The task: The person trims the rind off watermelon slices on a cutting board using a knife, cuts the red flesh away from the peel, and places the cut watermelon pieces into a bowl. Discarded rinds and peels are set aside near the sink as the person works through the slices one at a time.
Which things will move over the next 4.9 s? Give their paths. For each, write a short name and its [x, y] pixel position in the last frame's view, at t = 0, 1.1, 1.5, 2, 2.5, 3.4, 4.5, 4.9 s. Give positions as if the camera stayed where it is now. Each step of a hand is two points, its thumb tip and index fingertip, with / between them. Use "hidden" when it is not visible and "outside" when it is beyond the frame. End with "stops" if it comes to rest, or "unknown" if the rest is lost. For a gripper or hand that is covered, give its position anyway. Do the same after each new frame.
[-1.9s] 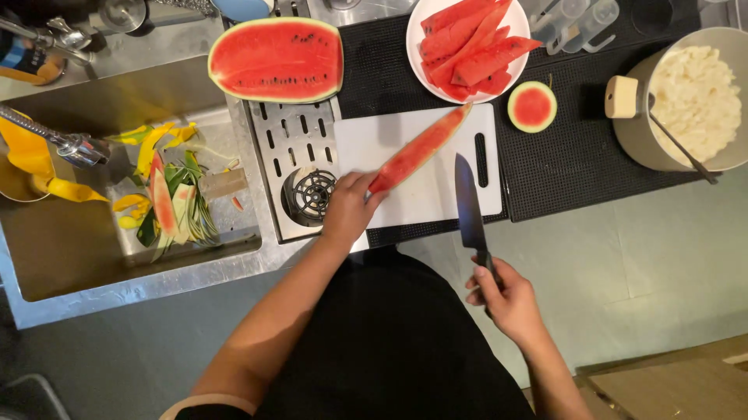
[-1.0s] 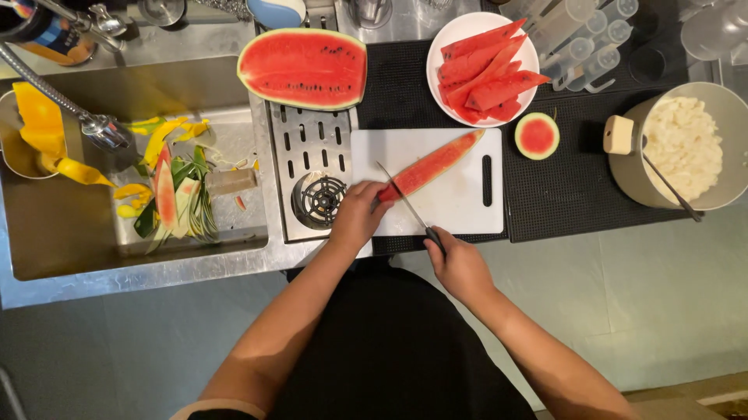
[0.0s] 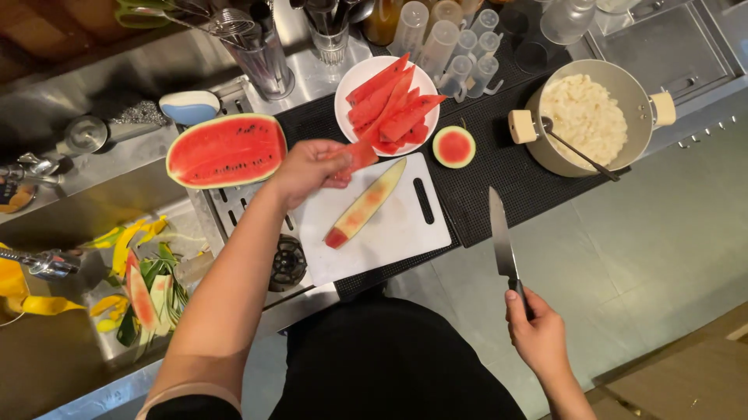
black-handled kitchen knife: [506, 254] [480, 246] [452, 262] [433, 268] [429, 277] [424, 273] stops
watermelon rind strip with red tip: [367, 204] [375, 214] [353, 222] [337, 229] [339, 237] stops
long red watermelon flesh piece: [358, 157] [355, 136] stops
left hand: [348, 157]/[351, 158] [373, 225]/[366, 212] [341, 225]/[342, 218] [395, 240]/[390, 210] [393, 253]/[398, 231] stops
right hand: [509, 293]/[503, 295] [480, 265]/[477, 265] [455, 273]/[450, 284] [436, 277]/[430, 281] [434, 284]/[431, 297] [428, 279]/[424, 291] stops

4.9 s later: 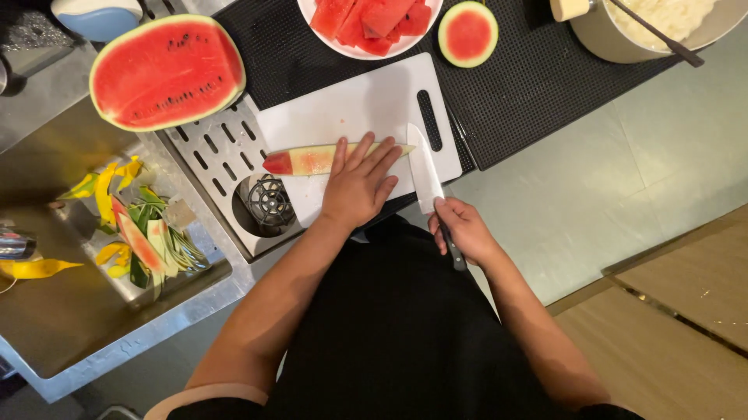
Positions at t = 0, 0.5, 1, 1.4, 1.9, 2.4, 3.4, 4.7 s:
black-handled kitchen knife: [432, 194] [426, 189] [421, 192] [423, 191] [420, 191] [414, 188] [414, 188] [404, 179]
left hand: [395, 179]/[397, 148] [396, 179]/[399, 148] [397, 180]/[398, 148] [385, 179]/[386, 145] [390, 182]/[389, 146] [390, 182]/[388, 145] [391, 185]/[386, 147] [381, 186]/[378, 146]
right hand: [439, 199]/[432, 218] [431, 195]/[424, 214] [426, 198]/[421, 217] [427, 197]/[423, 217] [424, 197]/[422, 218] [418, 196]/[416, 217] [424, 215]/[416, 226] [411, 208]/[406, 223]

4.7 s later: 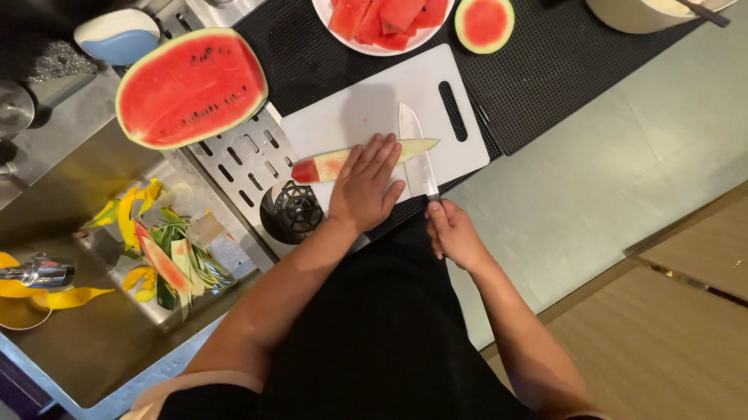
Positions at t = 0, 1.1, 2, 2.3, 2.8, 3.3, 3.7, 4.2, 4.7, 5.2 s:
black-handled kitchen knife: [423, 175] [422, 190] [424, 189] [420, 184] [414, 191] [408, 183] [404, 185] [402, 192] [395, 188] [420, 204]
watermelon rind strip with red tip: [360, 160] [367, 163] [384, 161] stops
left hand: [402, 182]/[397, 143] [393, 193]/[385, 151] [401, 193]/[388, 148] [397, 197]/[389, 154] [396, 194]/[387, 152] [392, 197]/[369, 152] [392, 198]/[370, 154] [395, 198]/[370, 151] [395, 198]/[372, 150] [386, 186]/[368, 148]
right hand: [432, 204]/[428, 219] [432, 215]/[429, 232] [432, 215]/[427, 229] [428, 209]/[423, 224] [423, 217]/[418, 234] [416, 210]/[412, 226] [412, 212]/[408, 228] [410, 218]/[408, 235] [402, 213]/[400, 230] [430, 227]/[429, 246]

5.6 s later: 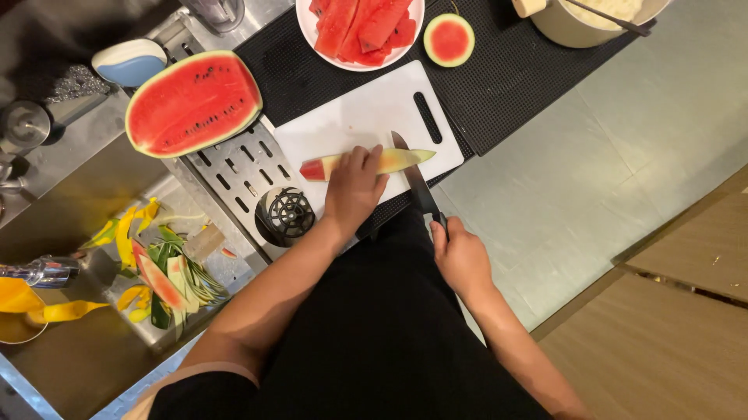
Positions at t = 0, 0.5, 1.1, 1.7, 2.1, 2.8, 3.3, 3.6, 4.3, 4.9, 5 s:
black-handled kitchen knife: [423, 195] [459, 187] [468, 185] [455, 187] [455, 188] [461, 190] [456, 187] [450, 185] [448, 188] [430, 194] [429, 197]
watermelon rind strip with red tip: [367, 163] [362, 158] [355, 146] [361, 174] [357, 178] [359, 181] [349, 191] [333, 178] [354, 161] [349, 149] [348, 148]
left hand: [386, 177]/[378, 147] [373, 167]/[374, 158] [368, 142]/[362, 147] [362, 196]/[369, 178] [377, 196]/[380, 172] [377, 202]/[379, 188] [352, 213]/[352, 186] [333, 179]/[342, 153] [332, 208]/[358, 194] [321, 164]/[333, 161] [326, 159]/[336, 164]
right hand: [434, 224]/[447, 236] [463, 213]/[469, 227] [473, 210]/[475, 228] [460, 212]/[465, 231] [461, 213]/[464, 233] [464, 214]/[468, 233] [463, 212]/[466, 230] [457, 210]/[464, 230] [454, 215]/[453, 207] [443, 219]/[445, 194] [438, 215]/[439, 190]

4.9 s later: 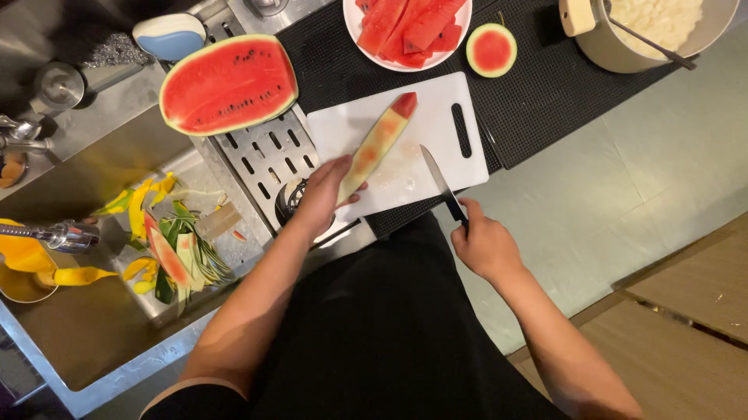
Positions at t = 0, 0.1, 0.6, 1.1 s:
black-handled kitchen knife: [450, 201] [450, 204] [447, 208] [433, 200]
left hand: [346, 159]/[357, 157] [352, 154]/[360, 160] [366, 137]/[365, 147] [353, 158]/[338, 151]
right hand: [461, 228]/[465, 202] [458, 222]/[460, 198] [453, 222]/[453, 208] [438, 215]/[445, 205]

